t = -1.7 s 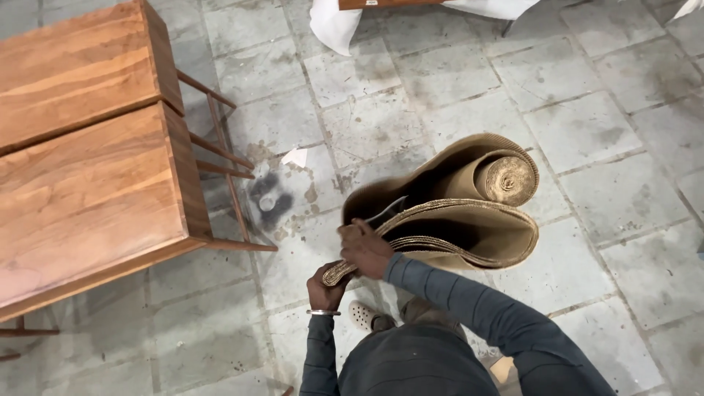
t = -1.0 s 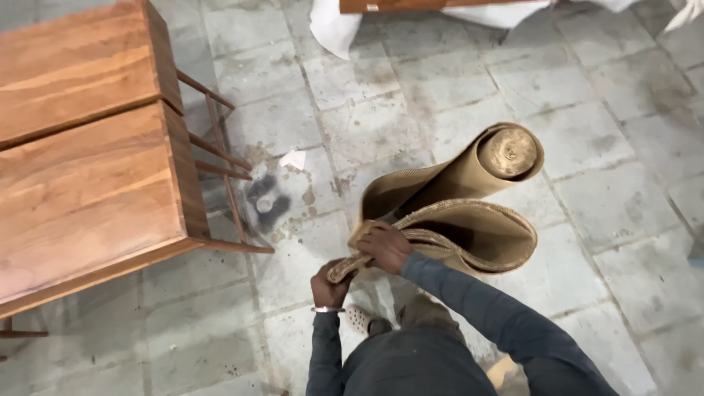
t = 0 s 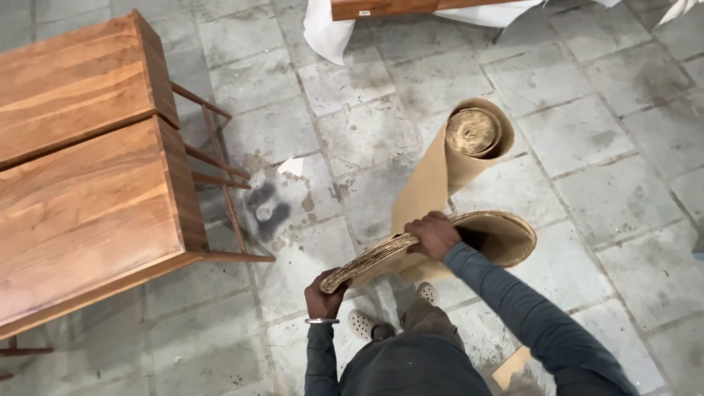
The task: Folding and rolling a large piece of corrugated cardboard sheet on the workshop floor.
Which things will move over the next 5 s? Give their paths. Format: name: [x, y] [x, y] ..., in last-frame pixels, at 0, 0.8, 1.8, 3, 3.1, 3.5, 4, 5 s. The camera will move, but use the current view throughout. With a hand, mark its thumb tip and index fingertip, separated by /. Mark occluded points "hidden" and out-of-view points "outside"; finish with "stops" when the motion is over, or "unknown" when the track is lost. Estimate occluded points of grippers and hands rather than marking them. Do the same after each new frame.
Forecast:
brown corrugated cardboard sheet with roll: [416, 233] [417, 236] [430, 229] [449, 219] [450, 223] [449, 217] [462, 207] [458, 212]
left hand: [350, 281]/[340, 269] [338, 286]/[328, 275] [331, 285]/[320, 273] [438, 213]/[436, 202] [440, 215]/[435, 205] stops
right hand: [408, 254]/[408, 234] [433, 244]/[437, 224] [471, 226]/[476, 207] [450, 215]/[446, 194] [451, 215]/[448, 195] [456, 213]/[450, 192] [516, 195]/[526, 160] [555, 195]/[548, 169]

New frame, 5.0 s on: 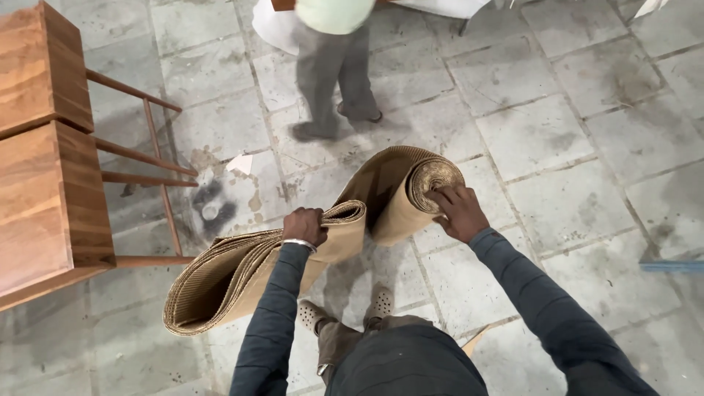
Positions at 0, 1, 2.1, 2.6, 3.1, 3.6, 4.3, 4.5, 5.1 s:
brown corrugated cardboard sheet with roll: [336, 233] [331, 233] [323, 233] [322, 225] [323, 220] [329, 220] [338, 213] [344, 212] [354, 215]
left hand: [327, 231]/[319, 224] [325, 231]/[318, 224] [317, 228]/[313, 223] [315, 226]/[310, 220] [322, 212]/[308, 214] [322, 211]/[308, 215] [330, 201]/[322, 211] [333, 198]/[327, 210] [342, 191]/[333, 198]
right hand: [436, 221]/[426, 194] [403, 225]/[409, 190] [325, 230]/[321, 210] [329, 221]/[328, 202] [330, 213]/[328, 191] [342, 199]/[340, 182] [338, 184]/[348, 176] [340, 185]/[343, 176] [312, 189]/[329, 174]

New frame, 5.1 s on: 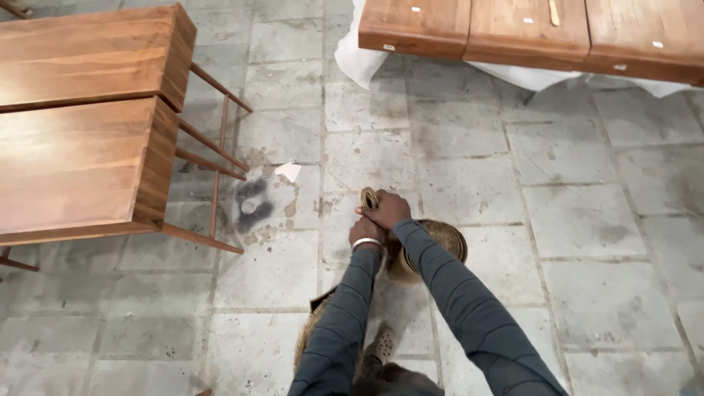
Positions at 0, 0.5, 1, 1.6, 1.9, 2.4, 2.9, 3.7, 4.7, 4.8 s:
brown corrugated cardboard sheet with roll: [389, 247] [390, 270] [388, 274] [385, 241] [382, 232] [365, 244] [370, 246] [362, 248] [338, 238] [336, 239]
left hand: [384, 221]/[373, 226] [377, 222]/[376, 220] [367, 227]/[360, 187] [348, 216]/[339, 209] [333, 215]/[324, 211] [267, 247]/[256, 242] [243, 267]/[232, 263] [223, 302]/[212, 300] [223, 310]/[212, 304] [223, 310]/[211, 305]
right hand: [358, 212]/[376, 202] [360, 205]/[360, 192] [368, 225]/[362, 212] [443, 233]/[441, 217] [452, 231]/[460, 202] [473, 234]/[471, 204] [492, 227]/[485, 198] [471, 221]/[485, 208] [238, 300]/[229, 285] [248, 296]/[245, 278]

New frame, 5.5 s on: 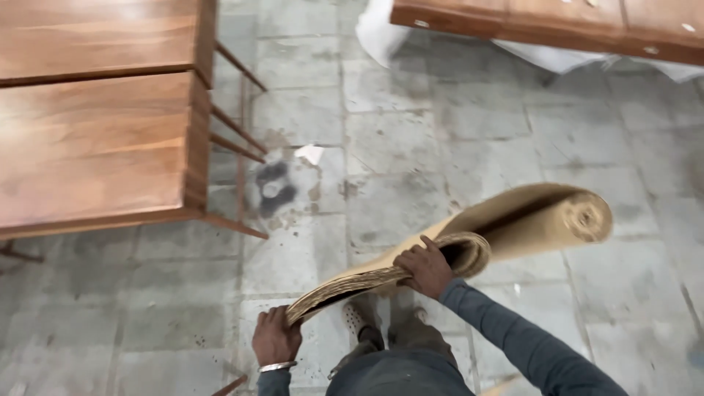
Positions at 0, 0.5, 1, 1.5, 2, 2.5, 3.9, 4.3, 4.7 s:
brown corrugated cardboard sheet with roll: [412, 253] [425, 264] [432, 264] [441, 267] [422, 271] [411, 273] [470, 256] stops
left hand: [297, 321]/[289, 307] [298, 322]/[290, 306] [295, 321]/[287, 307] [361, 325]/[330, 267] [450, 270]/[451, 260] [449, 270]/[444, 256] [477, 247]/[459, 242] stops
right hand: [400, 285]/[399, 265] [434, 282]/[440, 261] [457, 272]/[459, 252] [461, 276]/[464, 258] [469, 276]/[468, 255] [470, 264]/[465, 242] [488, 241]/[488, 227] [486, 245]/[485, 229] [484, 243]/[490, 235]

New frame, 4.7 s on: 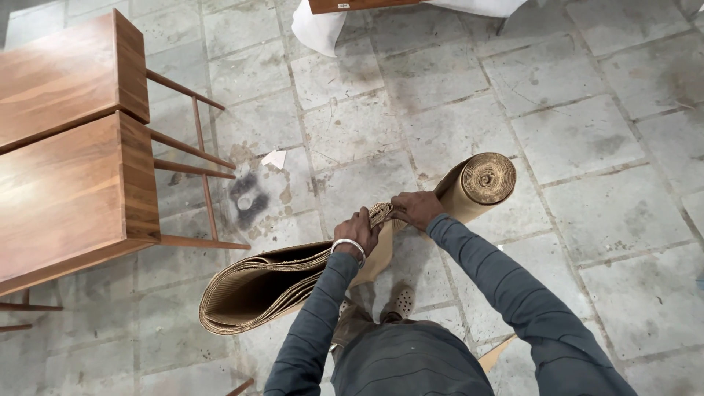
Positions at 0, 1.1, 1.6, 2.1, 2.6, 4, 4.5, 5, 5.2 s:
brown corrugated cardboard sheet with roll: [378, 233] [380, 245] [380, 245] [382, 240] [386, 239] [348, 241] [347, 236] [344, 230] [342, 231]
left hand: [381, 226]/[365, 218] [391, 244]/[366, 215] [388, 233]/[370, 215] [381, 230]/[371, 218] [388, 236]/[374, 217] [383, 237]/[386, 225] [386, 235]/[388, 224] [380, 240]/[370, 221] [376, 241]/[371, 232]
right hand: [388, 217]/[397, 207] [397, 232]/[390, 208] [379, 215]/[389, 211] [387, 228]/[386, 202] [391, 233]/[382, 210] [383, 242]/[373, 220] [383, 240]/[376, 221] [384, 240]/[381, 222] [390, 235]/[382, 216]

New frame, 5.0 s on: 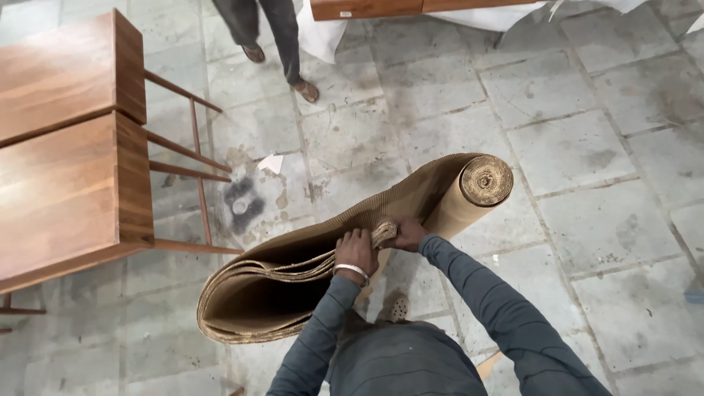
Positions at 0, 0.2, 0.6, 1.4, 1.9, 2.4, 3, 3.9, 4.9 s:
brown corrugated cardboard sheet with roll: [341, 236] [340, 238] [340, 247] [372, 241] [355, 251] [343, 250] [365, 248] [365, 251] [335, 261]
left hand: [376, 248]/[367, 228] [373, 248]/[368, 240] [377, 247]/[369, 234] [369, 252]/[356, 236] [303, 298]/[288, 282] [269, 313]/[258, 305] [270, 311]/[259, 302] [273, 306]/[258, 293] [369, 249]/[365, 237]
right hand: [381, 248]/[378, 230] [387, 243]/[379, 224] [370, 215]/[364, 208] [385, 237]/[376, 223] [385, 231]/[378, 218] [381, 278]/[345, 223] [325, 279]/[318, 272] [386, 246]/[385, 229] [378, 245]/[374, 226]

